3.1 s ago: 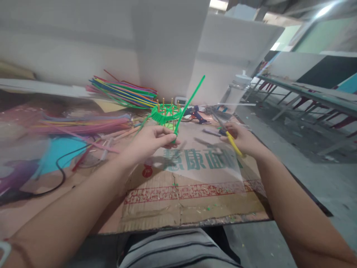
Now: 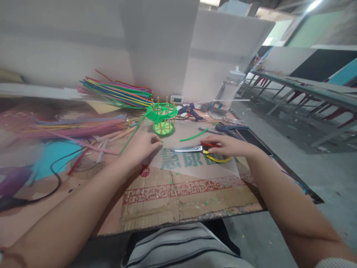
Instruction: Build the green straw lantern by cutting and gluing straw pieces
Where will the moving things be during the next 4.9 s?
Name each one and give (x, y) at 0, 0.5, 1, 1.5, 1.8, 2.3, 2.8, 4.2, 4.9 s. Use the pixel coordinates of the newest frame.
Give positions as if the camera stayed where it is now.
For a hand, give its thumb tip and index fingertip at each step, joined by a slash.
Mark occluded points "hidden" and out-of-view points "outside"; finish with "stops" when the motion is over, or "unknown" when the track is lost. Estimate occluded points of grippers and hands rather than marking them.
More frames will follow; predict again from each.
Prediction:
long green straw: (195, 136) (193, 131) (190, 123) (185, 120) (183, 119) (181, 120) (180, 120) (190, 114) (180, 118)
short green straw piece: (171, 139) (172, 140) (174, 140) (179, 146) hidden hidden hidden hidden hidden
left hand: (162, 142)/(161, 144) (160, 135)/(160, 139) (177, 144)/(175, 149) (182, 150)/(181, 156) (183, 150)/(182, 157) (183, 150)/(182, 157) (183, 152)/(183, 158) (185, 149)/(187, 148) (185, 145)/(180, 151)
right hand: (207, 150)/(198, 144) (190, 138)/(187, 138) (182, 141)/(181, 142) (184, 142)/(186, 138) (181, 144)/(183, 146) (180, 145)/(183, 147) (180, 147)/(183, 147) (182, 142)/(185, 145) (182, 153)/(183, 143)

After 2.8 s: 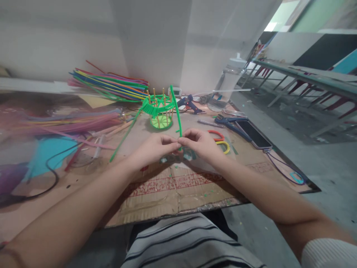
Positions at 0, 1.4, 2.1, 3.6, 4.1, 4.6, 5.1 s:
scissors with red and yellow handles: (202, 143) (202, 143) (202, 143) (201, 142) (209, 136) (197, 145) (198, 145)
long green straw: (177, 112) (188, 106) (177, 110) (180, 97) (168, 85) (184, 99) (188, 100)
left hand: (182, 146)/(181, 151) (183, 142)/(185, 142) (183, 138)/(178, 144) (172, 131)/(170, 137) (165, 123)/(163, 130) (167, 135)/(171, 137) (170, 138)/(173, 142)
right hand: (178, 140)/(181, 141) (180, 135)/(183, 138) (180, 146)/(181, 136) (210, 147)/(199, 136) (203, 146)/(202, 136) (192, 155)/(190, 145) (193, 156)/(191, 149)

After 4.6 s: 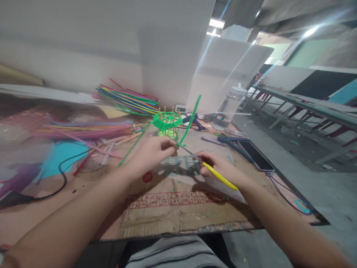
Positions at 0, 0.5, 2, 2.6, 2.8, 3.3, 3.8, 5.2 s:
long green straw: (192, 119) (196, 121) (190, 128) (188, 134) (188, 134) (188, 134) (186, 133) (194, 137)
short green straw piece: hidden hidden hidden (177, 142) (176, 141) (172, 142) (169, 145) hidden
left hand: (174, 149)/(177, 152) (177, 152)/(179, 156) (182, 153)/(181, 157) (179, 146)/(175, 151) (179, 144)/(175, 149) (173, 145)/(169, 150) (170, 147)/(168, 149) (184, 153)/(183, 156)
right hand: (196, 171)/(193, 161) (197, 172)/(195, 165) (200, 174)/(196, 167) (202, 167)/(195, 154) (203, 167)/(193, 156) (196, 143)/(191, 144) (187, 136)/(185, 136) (187, 144)/(190, 127)

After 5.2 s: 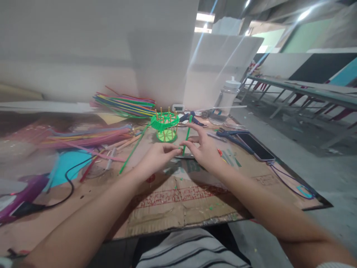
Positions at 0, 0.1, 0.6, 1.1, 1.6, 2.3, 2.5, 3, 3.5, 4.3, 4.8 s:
long green straw: (187, 134) (190, 136) (184, 129) (188, 131) (186, 132) (183, 133) (185, 133) (184, 133) (180, 133) (183, 134) (186, 134)
left hand: (183, 151)/(183, 154) (184, 153)/(185, 156) (185, 152)/(184, 156) (183, 153)/(183, 159) (184, 153)/(183, 160) (184, 153)/(181, 159) (185, 153)/(182, 159) (186, 154)/(182, 159) (185, 149)/(181, 154) (185, 154)/(184, 161) (184, 156)/(183, 160)
right hand: (184, 142)/(186, 125) (185, 142)/(191, 118) (187, 144)/(187, 140) (183, 150)/(185, 152) (181, 150)/(184, 151) (182, 150)/(184, 150) (182, 150)/(185, 151) (181, 151)/(184, 152) (179, 158)/(185, 153) (182, 150)/(180, 151) (181, 152)/(185, 156)

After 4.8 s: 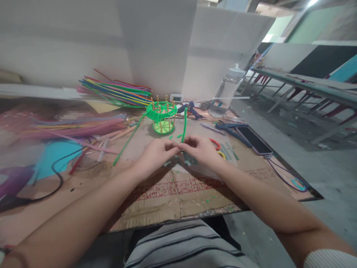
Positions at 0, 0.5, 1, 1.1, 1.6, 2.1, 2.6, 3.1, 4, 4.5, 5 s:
right hand: (178, 145)/(183, 148) (179, 142)/(184, 146) (180, 145)/(181, 147) (179, 146)/(181, 148) (179, 142)/(183, 145) (179, 142)/(182, 145) (178, 143)/(181, 146) (178, 151)/(173, 136) (179, 144)/(180, 145) (177, 145)/(183, 149) (177, 145)/(181, 148)

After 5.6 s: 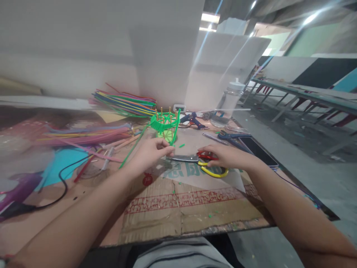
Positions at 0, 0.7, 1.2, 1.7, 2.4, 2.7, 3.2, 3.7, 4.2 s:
scissors with red and yellow handles: (199, 159) (211, 147) (205, 157) (202, 159) (202, 159) (201, 161) (198, 162) stops
long green straw: (177, 127) (176, 125) (179, 127) (183, 130) (184, 132) (180, 135) (177, 136) stops
left hand: (175, 148)/(170, 152) (174, 146)/(168, 150) (176, 150)/(172, 153) (176, 154)/(175, 156) (177, 153)/(174, 156) (177, 153)/(173, 159) (170, 146)/(166, 151) stops
right hand: (207, 163)/(198, 153) (207, 156)/(206, 147) (202, 168)/(199, 159) (198, 169)/(197, 162) (198, 170)/(197, 164) (197, 169)/(198, 166) (202, 168)/(193, 157) (192, 147)/(189, 146) (183, 134)/(181, 134)

